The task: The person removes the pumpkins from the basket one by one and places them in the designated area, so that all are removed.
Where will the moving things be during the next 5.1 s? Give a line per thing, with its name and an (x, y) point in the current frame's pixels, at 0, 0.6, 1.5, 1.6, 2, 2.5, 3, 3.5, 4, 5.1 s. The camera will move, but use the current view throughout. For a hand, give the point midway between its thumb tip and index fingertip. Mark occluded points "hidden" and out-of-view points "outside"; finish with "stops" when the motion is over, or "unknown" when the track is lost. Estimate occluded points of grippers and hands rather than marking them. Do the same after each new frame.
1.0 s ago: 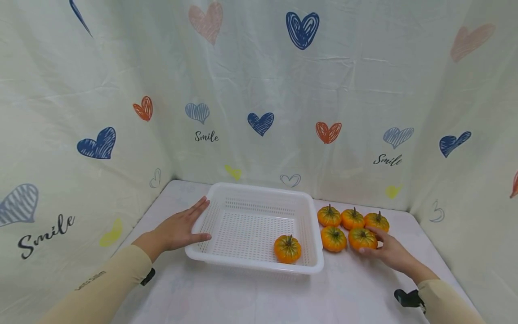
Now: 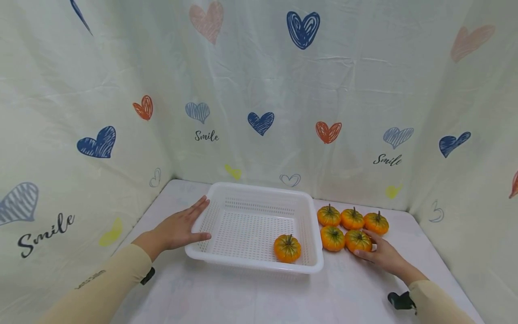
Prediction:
small orange pumpkin: (287, 248) (287, 248) (287, 248) (287, 248) (287, 248) (287, 248) (287, 248) (287, 248) (287, 248) (265, 249)
right hand: (359, 243) (361, 244) (361, 243) (361, 243) (361, 244) (368, 244) (342, 210) (280, 202) (269, 221) (252, 235)

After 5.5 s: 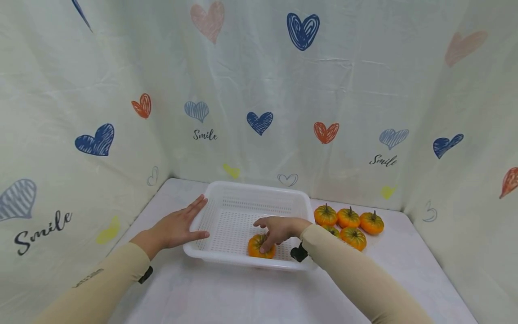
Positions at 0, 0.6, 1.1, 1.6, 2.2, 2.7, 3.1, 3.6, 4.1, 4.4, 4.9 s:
small orange pumpkin: (261, 247) (256, 233) (255, 232) (254, 232) (253, 228) (260, 216) (267, 210) (281, 205) (296, 207) (305, 210) (326, 214)
right hand: (253, 241) (252, 225) (252, 232) (250, 234) (251, 230) (257, 218) (264, 212) (279, 206) (294, 207) (303, 210) (325, 216)

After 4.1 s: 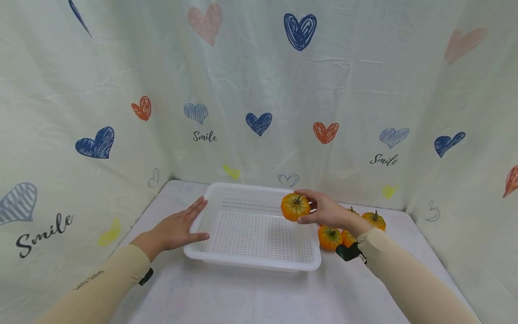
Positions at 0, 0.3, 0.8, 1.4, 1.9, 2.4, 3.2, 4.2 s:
small orange pumpkin: (295, 207) (304, 210) (326, 215) (351, 223) (368, 231) (378, 234) (383, 241) (381, 244)
right hand: (293, 208) (303, 211) (325, 216) (351, 224) (369, 231) (380, 235) (385, 242) (385, 247)

